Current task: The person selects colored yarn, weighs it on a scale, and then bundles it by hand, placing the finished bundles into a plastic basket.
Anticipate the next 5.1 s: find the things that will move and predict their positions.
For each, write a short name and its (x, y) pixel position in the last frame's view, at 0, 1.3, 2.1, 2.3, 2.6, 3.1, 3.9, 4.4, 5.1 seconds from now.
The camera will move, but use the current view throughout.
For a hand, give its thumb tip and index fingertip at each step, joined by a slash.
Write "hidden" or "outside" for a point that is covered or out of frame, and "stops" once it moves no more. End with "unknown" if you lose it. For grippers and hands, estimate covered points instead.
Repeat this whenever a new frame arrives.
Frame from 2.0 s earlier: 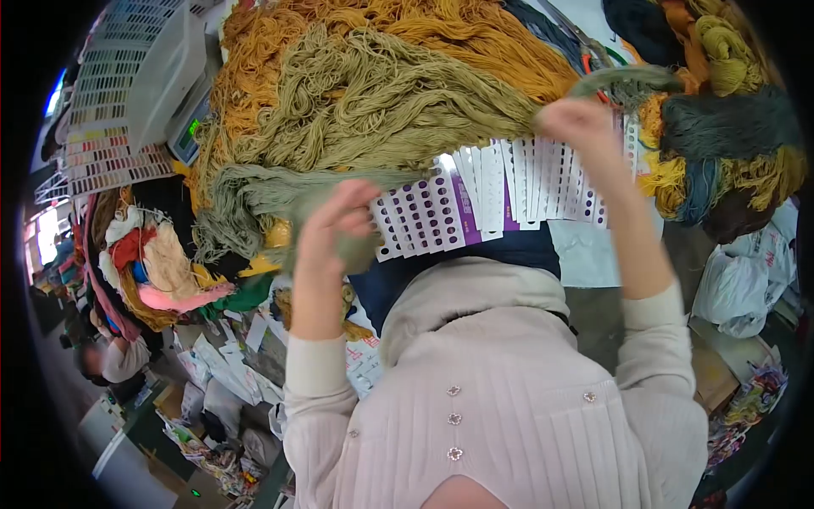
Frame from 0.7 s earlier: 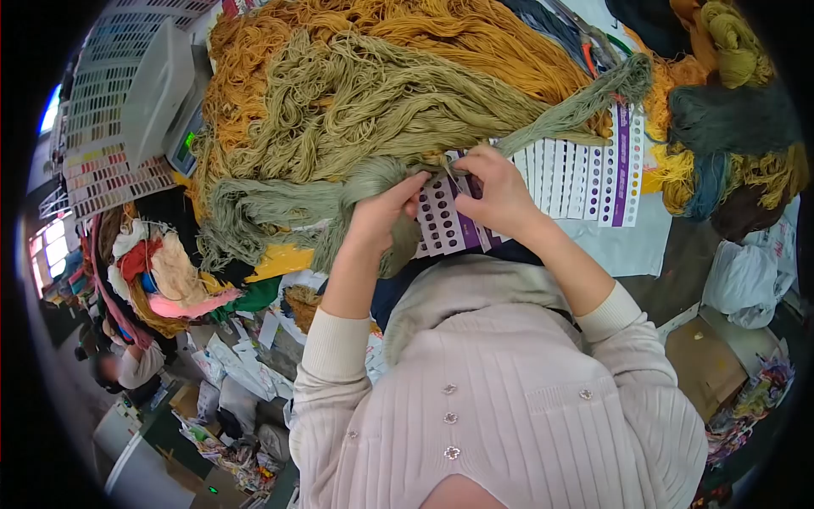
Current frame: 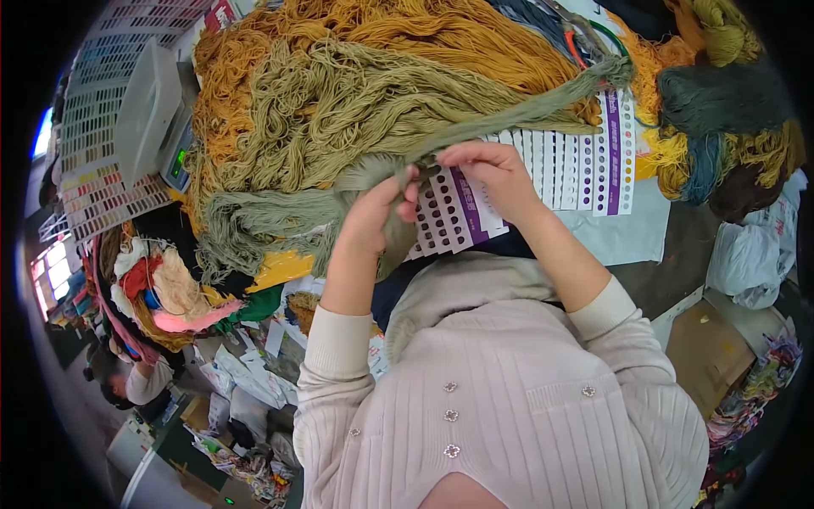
sage green yarn hank: (369, 188) (293, 233) (316, 309) (312, 316) (318, 309) (262, 322) (384, 210) (370, 203) (367, 195)
thin sage green yarn bunch: (528, 112) (351, 197) hidden hidden hidden hidden hidden hidden hidden
thin sage green yarn bunch: hidden hidden hidden hidden (354, 248) (583, 92) (561, 86) (554, 98) (564, 104)
left hand: (414, 176)/(425, 178) (273, 219)/(280, 218) (279, 267)/(292, 280) (284, 273)/(305, 275) (292, 263)/(317, 263) (207, 338)/(206, 324) (458, 165)/(461, 172) (442, 173)/(445, 173) (419, 173)/(419, 173)
right hand: (461, 167)/(447, 158) (433, 192)/(431, 161) (374, 262)/(365, 261) (367, 276)/(360, 273) (385, 250)/(379, 253) unknown

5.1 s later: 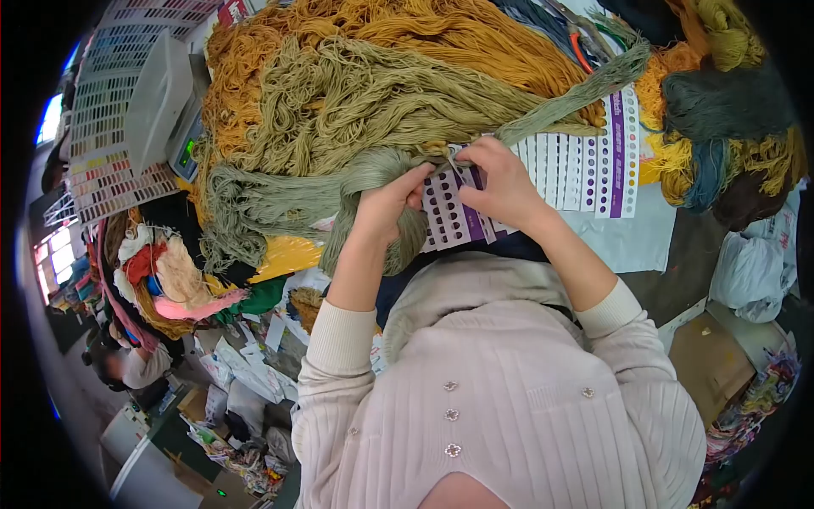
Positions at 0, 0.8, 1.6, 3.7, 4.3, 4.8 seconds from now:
sage green yarn hank: (369, 188) (381, 184) (309, 209) (272, 298) (391, 190) (389, 183)
thin sage green yarn bunch: (566, 104) (536, 113) (384, 172) hidden hidden hidden
thin sage green yarn bunch: hidden hidden hidden (620, 68) (569, 83) (561, 95)
left hand: (421, 169)/(421, 169) (436, 170)/(445, 173) (330, 176)/(333, 167) (206, 308)/(208, 308) (477, 162)/(480, 169) (466, 161)/(469, 165)
right hand: (468, 187)/(464, 160) (470, 173)/(457, 168) (458, 169)/(450, 158) unknown

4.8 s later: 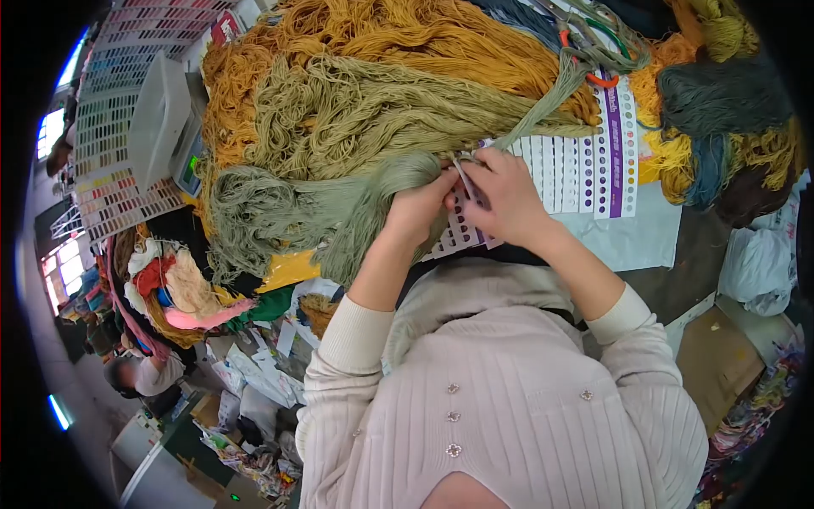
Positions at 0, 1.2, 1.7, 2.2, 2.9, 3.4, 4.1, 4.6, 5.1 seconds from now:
sage green yarn hank: (382, 197) (391, 186) (348, 237) (384, 197) (246, 265) (317, 294) (295, 284) (400, 191) (398, 186)
thin sage green yarn bunch: (549, 99) (564, 112) (455, 153) (426, 172) (323, 180) hidden hidden hidden hidden
thin sage green yarn bunch: hidden hidden hidden hidden hidden hidden (647, 91) (586, 85) (580, 95)
white and purple punched card: (473, 197) (499, 196) (496, 207) (496, 207) hidden hidden hidden hidden hidden
white and purple punched card: hidden hidden hidden hidden hidden hidden (486, 198) (502, 197) (494, 194)
left hand: (457, 171)/(460, 176) (450, 171)/(457, 168) (314, 172)/(325, 171) (435, 181)/(438, 174) (160, 235)/(167, 225) (292, 248)/(316, 240) (258, 252)/(272, 231) (474, 176)/(474, 180) (480, 173)/(479, 174)
right hand: (469, 201)/(471, 174) (493, 159)/(483, 148) (474, 182)/(466, 173) (471, 167)/(462, 161) (456, 185)/(454, 160) (362, 279)/(352, 279) (715, 69)/(702, 43) (506, 165)/(511, 155) (495, 188)/(495, 164)

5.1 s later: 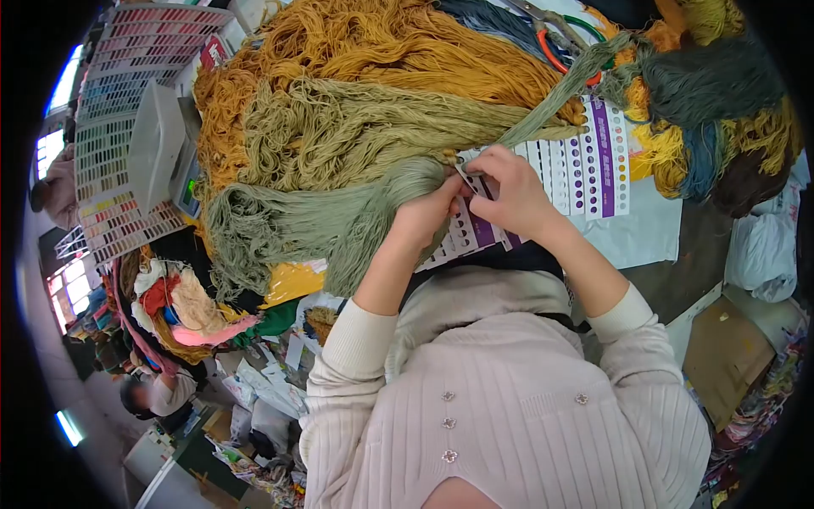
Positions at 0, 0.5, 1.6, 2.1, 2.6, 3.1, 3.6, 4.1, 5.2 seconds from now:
sage green yarn hank: (384, 201) (385, 195) (280, 260) (386, 190) (278, 264) (224, 335) (256, 317) (271, 301) (395, 200)
thin sage green yarn bunch: (560, 95) (560, 111) (357, 185) (438, 169) (348, 205) hidden hidden hidden hidden
thin sage green yarn bunch: hidden hidden hidden hidden hidden hidden hidden (521, 171) (578, 117)
white and purple punched card: (478, 204) (485, 205) (495, 218) (493, 217) hidden hidden hidden hidden hidden
left hand: (464, 183)/(463, 184) (421, 184)/(428, 179) (206, 207)/(214, 211) (439, 177)/(439, 176) (241, 219)/(244, 215) (155, 338)/(180, 358) (264, 352)/(304, 348) (191, 318)/(195, 311) (471, 171)/(475, 174)
right hand: (478, 198)/(476, 173) (481, 189)/(481, 167) (475, 184)/(465, 173) (477, 166)/(468, 159) (462, 195)/(456, 165) (450, 175)/(443, 155) (339, 269)/(333, 278) (767, 93)/(756, 67) (485, 206)/(483, 175)

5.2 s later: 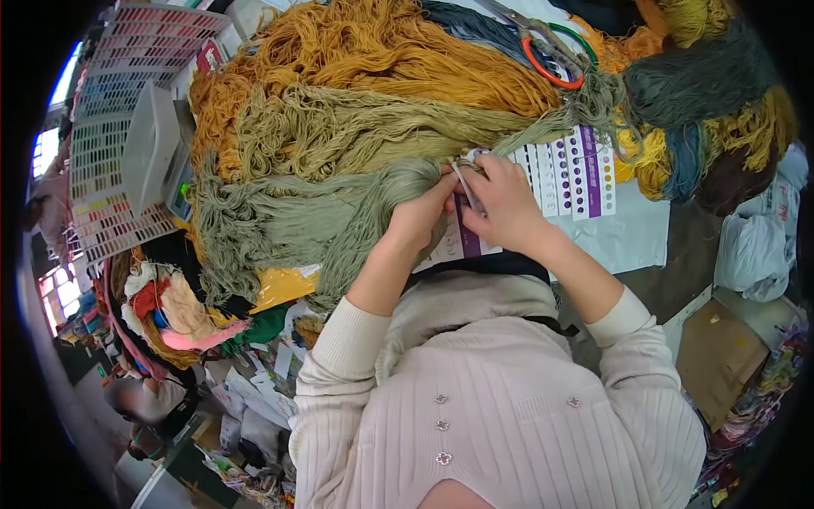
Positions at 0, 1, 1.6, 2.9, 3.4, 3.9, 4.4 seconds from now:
sage green yarn hank: (382, 204) (371, 206) (377, 190) (317, 207) (391, 172) (260, 280) (211, 359)
thin sage green yarn bunch: (560, 121) (547, 132) (544, 134) (403, 181) (443, 168) (337, 207) (298, 171)
white and purple punched card: (473, 204) (479, 206) (481, 206) (494, 213) (494, 213) hidden hidden
left hand: (455, 175)/(459, 178) (401, 196)/(415, 183) (423, 184)/(440, 168) (369, 180)/(368, 161) (436, 172)/(441, 173) (190, 254)/(200, 244) (154, 397)/(138, 386)
right hand: (469, 208)/(467, 178) (484, 177)/(482, 160) (488, 179)/(484, 162) (462, 169)/(451, 159) (473, 174)/(464, 165) (454, 183)/(451, 162) (451, 157)/(443, 131)

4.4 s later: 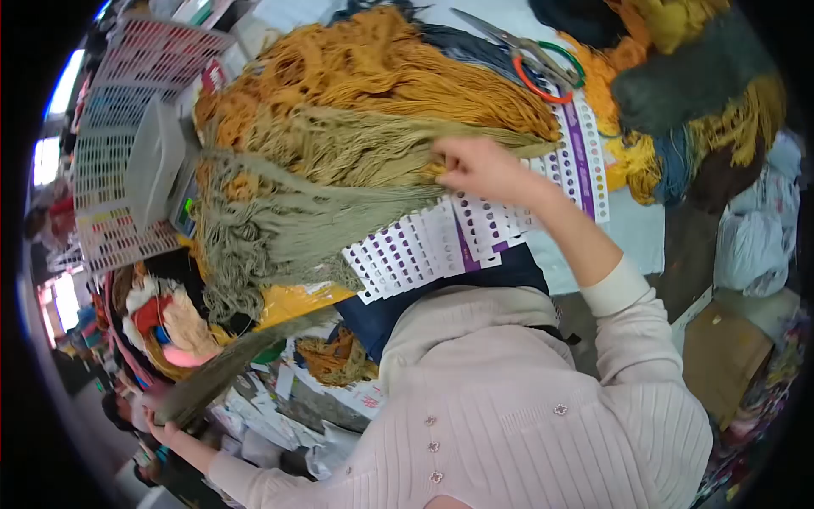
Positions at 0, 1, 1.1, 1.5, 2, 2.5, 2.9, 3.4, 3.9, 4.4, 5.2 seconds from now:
sage green yarn hank: (214, 375) (260, 378) (251, 371) (244, 357) (236, 359) (330, 366) (357, 428) (379, 412) (280, 397) (233, 359) (249, 382)
long sage green yarn bunch: hidden hidden hidden (246, 332) (235, 329) (222, 244) (103, 280) (91, 203) (137, 209) stops
left hand: (155, 411)/(139, 399) (247, 370)/(248, 354) (236, 361)/(240, 341) (227, 352)/(233, 322) (226, 346)/(230, 329) (310, 417)/(312, 419) (361, 440)/(362, 441) (358, 438)/(356, 437) (277, 385)/(278, 383) (222, 347)/(222, 328) (247, 373)/(241, 369)
right hand: (450, 173)/(441, 148) (194, 313)/(188, 303) (243, 311)/(238, 307) (236, 333)/(237, 336) (228, 341)/(231, 336) outside/(175, 1) unknown

